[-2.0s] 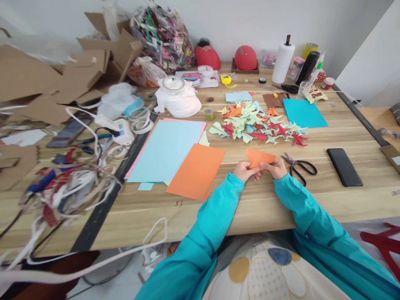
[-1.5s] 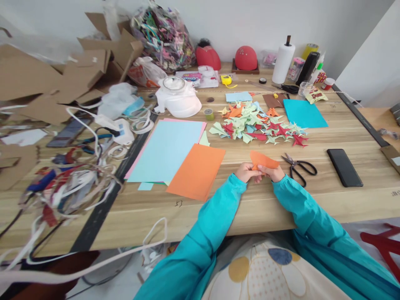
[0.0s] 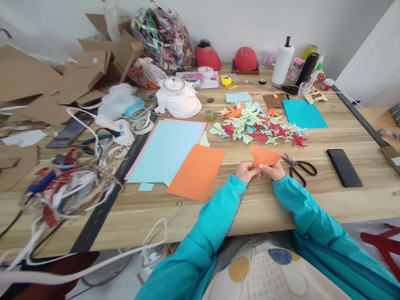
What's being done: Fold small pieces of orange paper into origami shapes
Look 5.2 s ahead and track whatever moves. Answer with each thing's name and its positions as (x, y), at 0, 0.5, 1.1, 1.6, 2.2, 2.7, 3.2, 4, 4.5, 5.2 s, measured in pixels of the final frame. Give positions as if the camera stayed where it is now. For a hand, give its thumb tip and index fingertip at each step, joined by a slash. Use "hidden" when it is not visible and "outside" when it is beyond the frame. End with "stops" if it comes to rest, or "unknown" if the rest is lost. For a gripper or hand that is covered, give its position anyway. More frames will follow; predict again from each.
small folded orange paper: (264, 157) (263, 157) (263, 161) (264, 157) (266, 156) (262, 162) (263, 161) (261, 164) (261, 160) (260, 160)
left hand: (264, 168)/(261, 171) (265, 169)/(261, 172) (266, 174)/(263, 176) (265, 169)/(262, 173) (261, 165)/(259, 170) (260, 165)/(258, 168) (259, 162)/(255, 172) (251, 157)/(252, 169) (258, 160)/(256, 168) (266, 172)/(263, 175)
right hand: (259, 166)/(263, 172) (264, 160)/(266, 173) (261, 166)/(263, 175) (260, 165)/(265, 174) (264, 159)/(267, 173) (259, 165)/(261, 174) (254, 174)/(254, 173) (255, 176)/(257, 177) (260, 164)/(262, 173) (265, 160)/(263, 174)

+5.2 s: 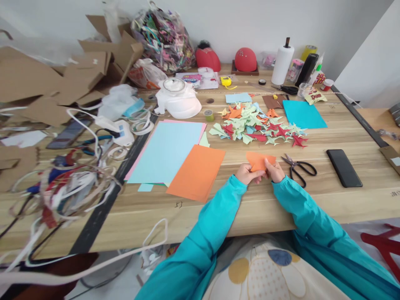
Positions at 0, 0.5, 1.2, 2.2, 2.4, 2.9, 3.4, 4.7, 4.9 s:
left hand: (266, 172)/(263, 175) (265, 171)/(263, 174) (265, 169)/(260, 174) (260, 163)/(255, 173) (261, 165)/(253, 170) (256, 161)/(250, 174) (249, 155)/(249, 170) (262, 168)/(257, 173) (262, 166)/(256, 172)
right hand: (264, 160)/(263, 175) (264, 161)/(263, 174) (259, 167)/(264, 175) (256, 171)/(260, 178) (254, 173)/(258, 180) (254, 172)/(257, 179) (254, 172)/(257, 180) (270, 153)/(266, 168) (274, 151)/(268, 163)

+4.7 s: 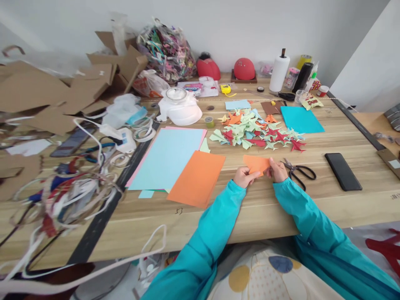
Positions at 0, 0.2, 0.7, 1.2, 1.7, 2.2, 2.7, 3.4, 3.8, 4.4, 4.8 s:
small folded orange paper: (257, 164) (256, 163) (259, 163) (260, 162) (253, 165) (255, 166) (257, 169) (258, 170) (258, 170) (258, 174) (258, 174)
left hand: (262, 172)/(257, 178) (261, 171)/(256, 177) (253, 163)/(252, 160) (254, 162)/(254, 162) (251, 162)/(250, 160) (253, 164)/(250, 157) (254, 167)/(256, 162) (255, 168)/(256, 164) (256, 169)/(256, 165) (257, 168)/(254, 167) (258, 168)/(251, 167)
right hand: (269, 158)/(266, 172) (273, 156)/(267, 168) (258, 169)/(259, 173) (262, 166)/(258, 163) (263, 170)/(256, 164) (262, 166)/(259, 159) (261, 169)/(258, 164) (260, 169)/(259, 166) (259, 170)/(258, 167) (259, 170)/(261, 169) (259, 169)/(262, 165)

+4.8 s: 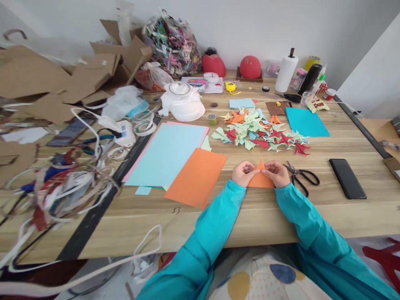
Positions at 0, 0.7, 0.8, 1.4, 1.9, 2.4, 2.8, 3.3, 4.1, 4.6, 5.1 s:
left hand: (261, 171)/(253, 169) (258, 166)/(254, 168) (258, 167)/(254, 168) (260, 169)/(253, 168) (260, 169)/(252, 167) (260, 170)/(253, 168) (261, 171)/(253, 168) (259, 167)/(259, 169) (258, 166)/(258, 170) (263, 171)/(259, 174) (263, 172)/(260, 174)
right hand: (262, 171)/(265, 167) (262, 171)/(267, 170) (262, 171)/(267, 170) (262, 172)/(266, 171) (263, 168)/(263, 175) (262, 169)/(264, 175) (263, 167)/(267, 177) (264, 167)/(268, 176) (264, 166)/(269, 175) (263, 168)/(267, 176) (267, 164)/(265, 175)

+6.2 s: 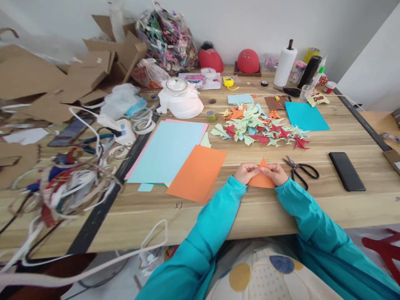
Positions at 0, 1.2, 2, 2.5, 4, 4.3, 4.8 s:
right hand: (261, 169)/(260, 175) (261, 171)/(263, 180) (264, 167)/(263, 175) (265, 170)/(265, 179) (262, 174)/(266, 182) (264, 171)/(266, 180) (267, 167)/(266, 176)

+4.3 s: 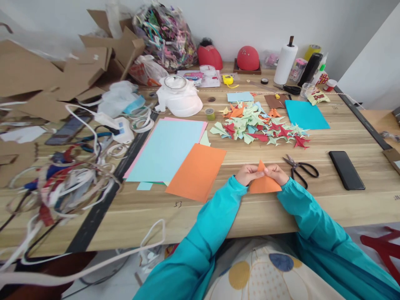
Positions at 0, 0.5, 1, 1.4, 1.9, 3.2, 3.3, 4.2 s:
small folded orange paper: (263, 181) (267, 179) (267, 179) (268, 178) (263, 162) stops
left hand: (265, 173)/(267, 175) (263, 172)/(267, 174) (260, 167)/(263, 173) (265, 173)/(262, 176) (257, 160)/(257, 162) (260, 165)/(258, 159) (259, 165)/(258, 160) (264, 171)/(261, 161)
right hand: (264, 170)/(266, 179) (266, 166)/(265, 175) (267, 165)/(265, 173) (267, 166)/(266, 175) (279, 153)/(266, 167) (262, 166)/(262, 161) (262, 166)/(262, 160) (263, 166)/(262, 163)

